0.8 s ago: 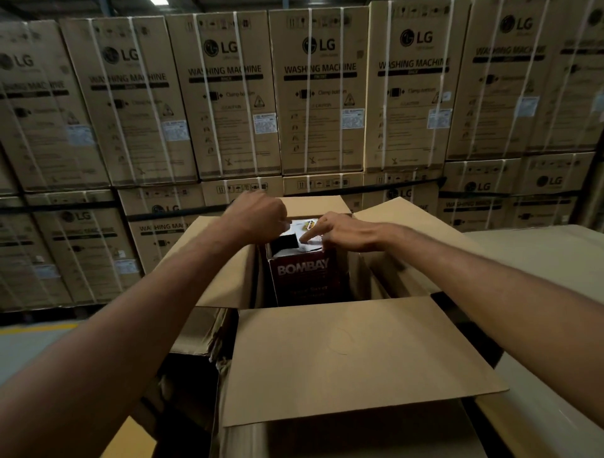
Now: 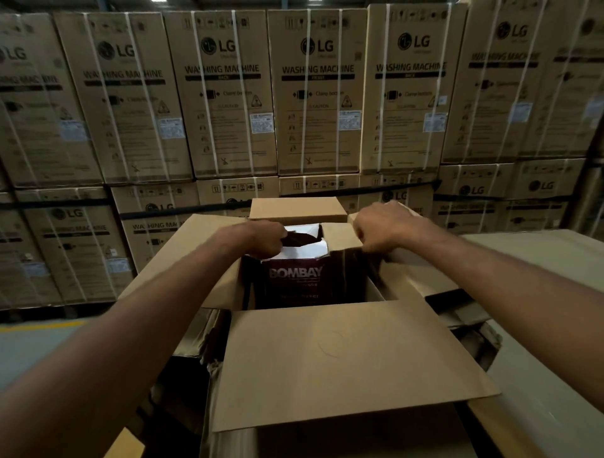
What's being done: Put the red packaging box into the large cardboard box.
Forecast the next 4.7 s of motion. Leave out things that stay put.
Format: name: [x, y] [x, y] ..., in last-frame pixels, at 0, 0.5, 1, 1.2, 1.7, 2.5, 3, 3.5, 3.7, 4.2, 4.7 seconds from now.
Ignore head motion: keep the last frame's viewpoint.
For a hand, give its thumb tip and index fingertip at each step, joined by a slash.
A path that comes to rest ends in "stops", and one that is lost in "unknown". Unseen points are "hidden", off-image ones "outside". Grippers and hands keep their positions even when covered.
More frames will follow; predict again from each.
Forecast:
red Bombay packaging box: [300, 267] [308, 267] [305, 269] [305, 265] [306, 270] [304, 265] [310, 264] [300, 272] [304, 278] [335, 297] [335, 297]
left hand: [285, 247]/[282, 251] [304, 240]/[301, 244] [285, 271]/[294, 263] [287, 275]/[294, 271] [290, 280]/[293, 283] [284, 256]/[283, 253] [291, 250]/[285, 243] [297, 279]/[289, 278] [292, 284]/[282, 292] [320, 436]/[267, 355] outside/[213, 432]
right hand: [366, 243]/[367, 240] [323, 215]/[305, 219] [299, 263]/[304, 263] [306, 246]/[291, 227] [320, 232]/[303, 227] [327, 249]/[329, 248] [320, 244]/[324, 231] [324, 277]/[334, 290] [339, 299]/[349, 316] [389, 438]/[402, 352] outside/[464, 388]

